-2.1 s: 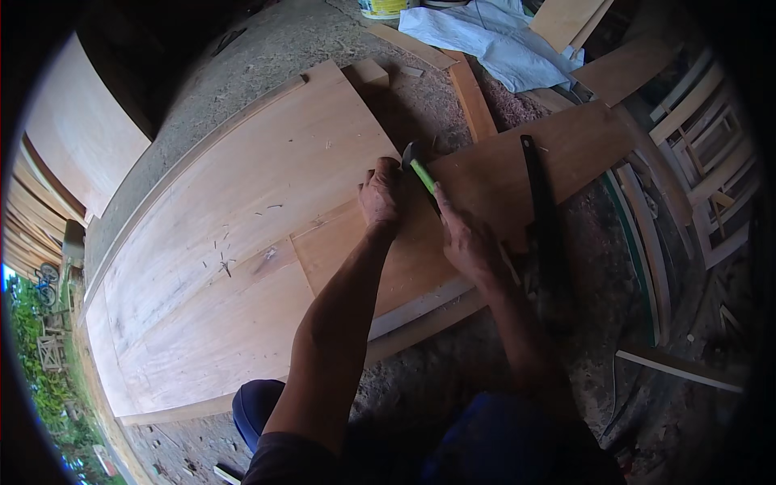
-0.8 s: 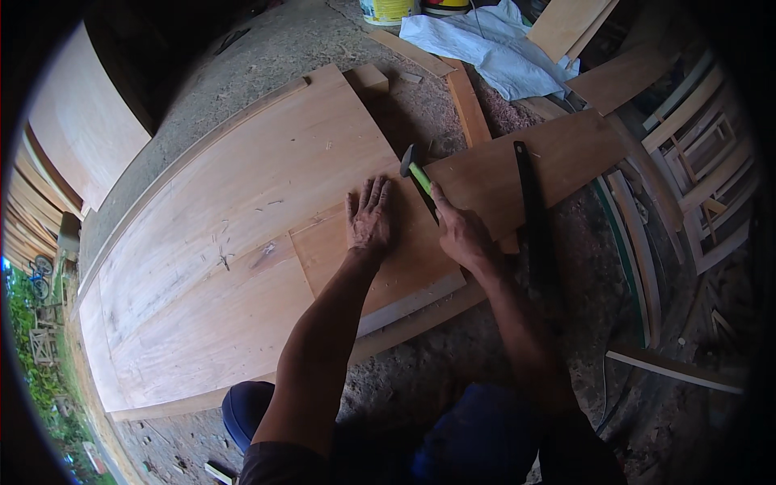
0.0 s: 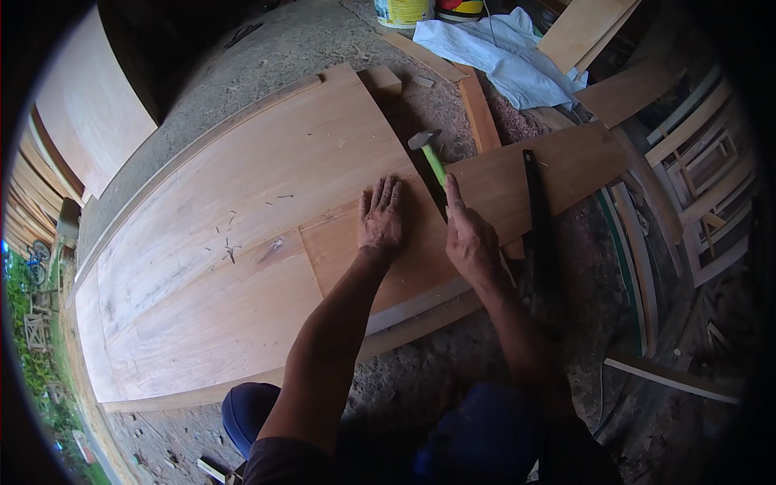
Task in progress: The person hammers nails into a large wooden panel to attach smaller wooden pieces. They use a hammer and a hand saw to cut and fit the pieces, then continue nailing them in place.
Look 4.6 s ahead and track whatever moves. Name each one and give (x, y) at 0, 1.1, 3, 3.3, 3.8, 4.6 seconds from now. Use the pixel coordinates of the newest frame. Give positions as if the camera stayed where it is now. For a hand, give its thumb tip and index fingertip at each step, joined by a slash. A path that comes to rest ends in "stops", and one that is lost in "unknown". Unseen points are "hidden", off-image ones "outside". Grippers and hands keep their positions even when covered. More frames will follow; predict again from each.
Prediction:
hammer with green handle: (438, 169) (434, 195) (373, 182) (376, 181) (364, 209) (387, 209)
left hand: (399, 215)/(396, 184) (274, 203)/(273, 198) (350, 197)/(338, 190) (349, 200)/(337, 192) (340, 204)/(331, 193) (202, 270)/(201, 269)
right hand: (454, 221)/(451, 178) (445, 229)/(440, 195) (393, 231)/(386, 191) (392, 237)/(383, 196) (403, 247)/(382, 213) (405, 242)/(395, 208)

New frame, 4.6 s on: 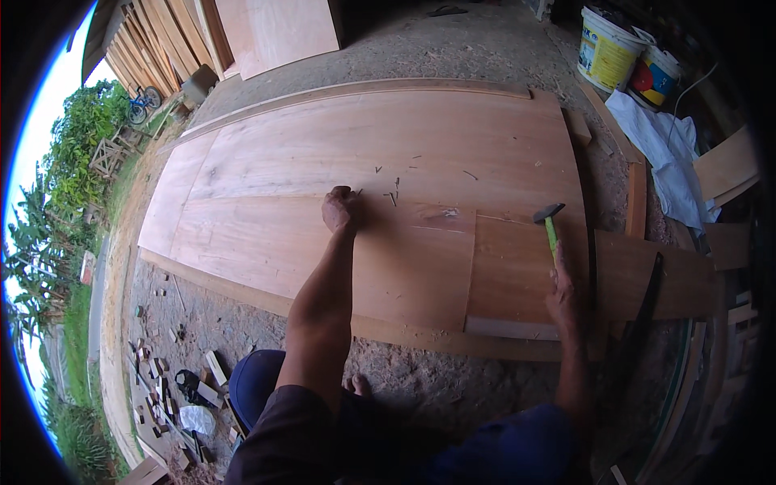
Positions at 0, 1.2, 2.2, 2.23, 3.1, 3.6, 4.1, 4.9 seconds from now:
hammer with green handle: (553, 240) (509, 281) (498, 276) (497, 276) (495, 275) (506, 270) (502, 270) (510, 335)
small nail: (358, 193) (473, 249) hidden hidden hidden hidden hidden hidden
left hand: (349, 192)/(347, 191) (472, 257)/(470, 244) (466, 275)/(445, 235) (467, 275)/(444, 236) (458, 270)/(445, 234) (378, 189)/(381, 188) (376, 189)/(375, 179) (466, 311)/(471, 304)
right hand: (551, 275)/(560, 243) (512, 320)/(521, 285) (509, 313)/(516, 279) (506, 313)/(511, 280) (509, 311)/(509, 277) (512, 308)/(515, 275) (508, 311)/(513, 278) (511, 375)/(522, 343)

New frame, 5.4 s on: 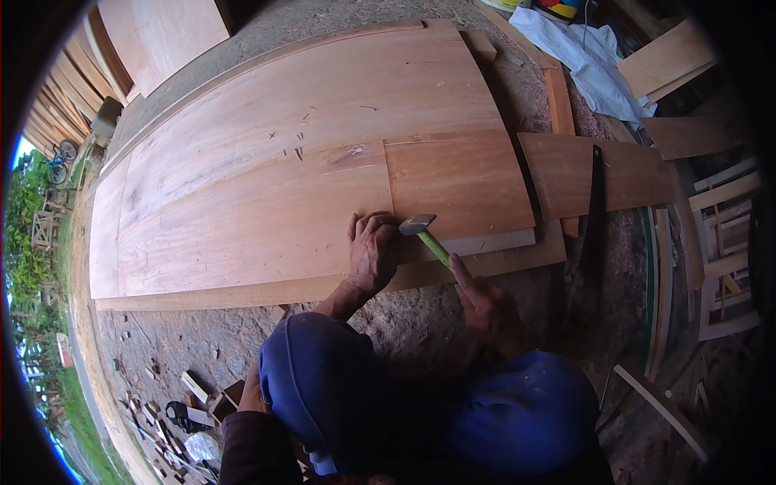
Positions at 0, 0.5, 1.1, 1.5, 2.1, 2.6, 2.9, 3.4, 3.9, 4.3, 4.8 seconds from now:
hammer with green handle: (436, 249) (419, 250) (421, 252) (437, 241) (434, 251) (528, 221) (523, 223) (534, 226) (545, 214) (539, 194) (536, 189)
small nail: hidden hidden hidden hidden hidden (407, 143) (430, 122) (486, 162) (502, 174) (506, 170) hidden
left hand: (393, 242)/(398, 231) (394, 240)/(392, 207) (393, 242)/(391, 208) (312, 198)/(310, 186) (297, 157)/(282, 161) (399, 141)/(401, 141) (425, 111)/(427, 110) (483, 163)/(482, 158) (500, 179)/(503, 177) (506, 178)/(504, 167) (498, 176)/(499, 158)
right hand: (461, 292)/(452, 258) (452, 289)/(442, 255) (461, 293)/(441, 264) (459, 277)/(450, 248) (468, 295)/(466, 261) (530, 266)/(542, 232) (520, 265)/(535, 232) (527, 264)/(545, 234) (538, 251)/(555, 220) (537, 237)/(550, 204) (541, 236)/(550, 200)

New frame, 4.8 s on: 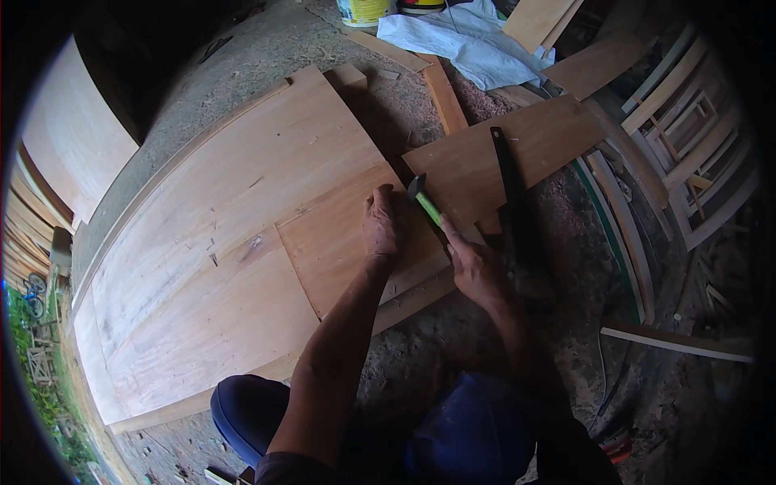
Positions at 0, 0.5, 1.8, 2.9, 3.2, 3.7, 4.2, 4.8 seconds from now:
hammer with green handle: (432, 210) (447, 214) (405, 192) (478, 265) (466, 266) (461, 260) (477, 264) (490, 271)
left hand: (399, 205)/(393, 188) (399, 205)/(392, 188) (217, 216)/(214, 214) (435, 247)/(428, 238) (436, 249)/(429, 235) (435, 248)/(429, 239) (434, 246)/(426, 233) (430, 242)/(424, 229)
right hand: (455, 253)/(450, 215) (456, 253)/(463, 221) (418, 222)/(416, 191) (480, 304)/(490, 272) (474, 309)/(480, 273) (476, 306)/(475, 269) (473, 307)/(483, 271) (477, 305)/(489, 269)

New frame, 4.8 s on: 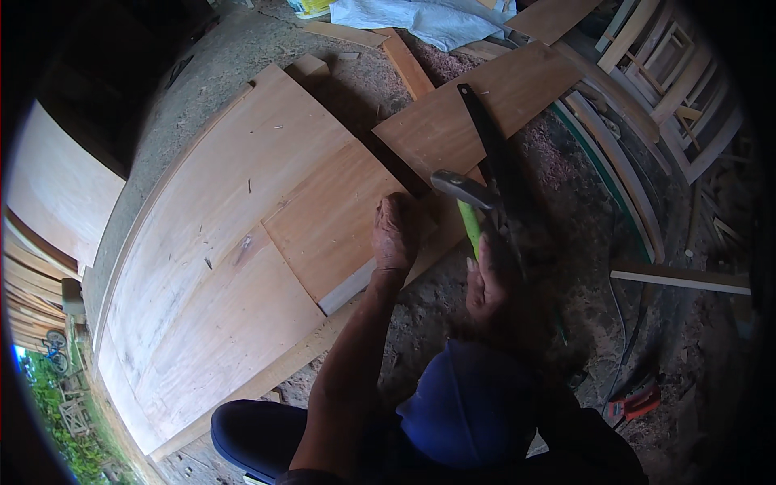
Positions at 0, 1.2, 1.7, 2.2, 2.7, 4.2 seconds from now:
hammer with green handle: (472, 227) (449, 230) (398, 268) (409, 259) (404, 260) (394, 265)
small nail: hidden hidden (263, 236) (354, 259) (356, 250) hidden
left hand: (413, 211)/(403, 199) (189, 263)/(188, 263) (254, 240)/(257, 237) (355, 262)/(355, 258) (367, 257)/(362, 252) (362, 258)/(348, 244)
right hand: (467, 265)/(469, 225) (463, 264)/(460, 235) (434, 302)/(412, 273) (435, 298)/(422, 265) (433, 300)/(416, 267) (425, 298)/(396, 266)

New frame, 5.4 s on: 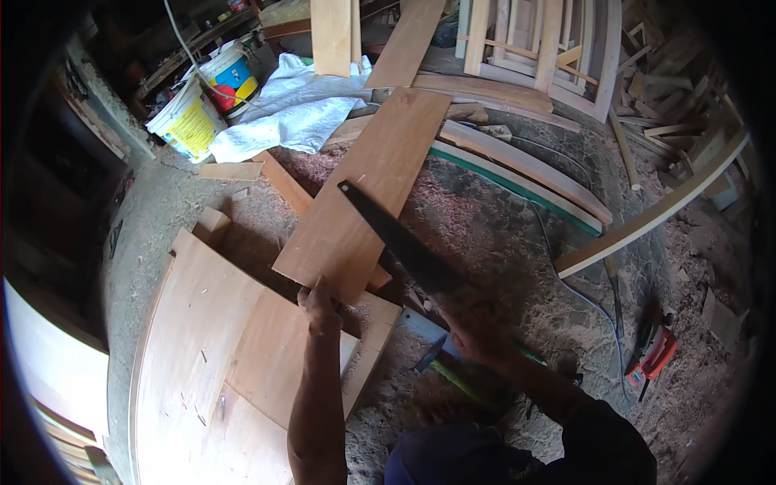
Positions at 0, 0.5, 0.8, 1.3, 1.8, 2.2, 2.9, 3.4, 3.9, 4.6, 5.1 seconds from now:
hand saw with dark blade: (418, 259) (534, 251) (529, 254) (532, 260) (573, 293) (573, 293) hidden hidden hidden hidden hidden
wide plywood board: (367, 188) (435, 208) (394, 188) (291, 166) (399, 165) (494, 174) stops
narrow plywood strip: (229, 171) (229, 171) (229, 171) (229, 171) (229, 171) (229, 171) (229, 171) (234, 166) (256, 186) (334, 293) (364, 304)
left hand: (321, 276)/(316, 272) (466, 316)/(473, 313) (395, 282)/(384, 263) (276, 293)/(280, 273) (400, 273)/(404, 259) (422, 324)/(426, 303) (286, 302)/(264, 288) (295, 311)/(273, 294) (288, 308)/(267, 293) (322, 300)/(318, 291) (293, 364)/(300, 343)
right hand: (457, 331)/(446, 307) (534, 328)/(538, 301) (527, 335)/(528, 308) (524, 338)/(522, 311) (462, 405)/(462, 383) (479, 388)/(475, 369) (325, 247)/(313, 237) (257, 181)/(260, 177) (325, 192)/(319, 179) (484, 290)/(490, 267) (432, 261)/(428, 253)

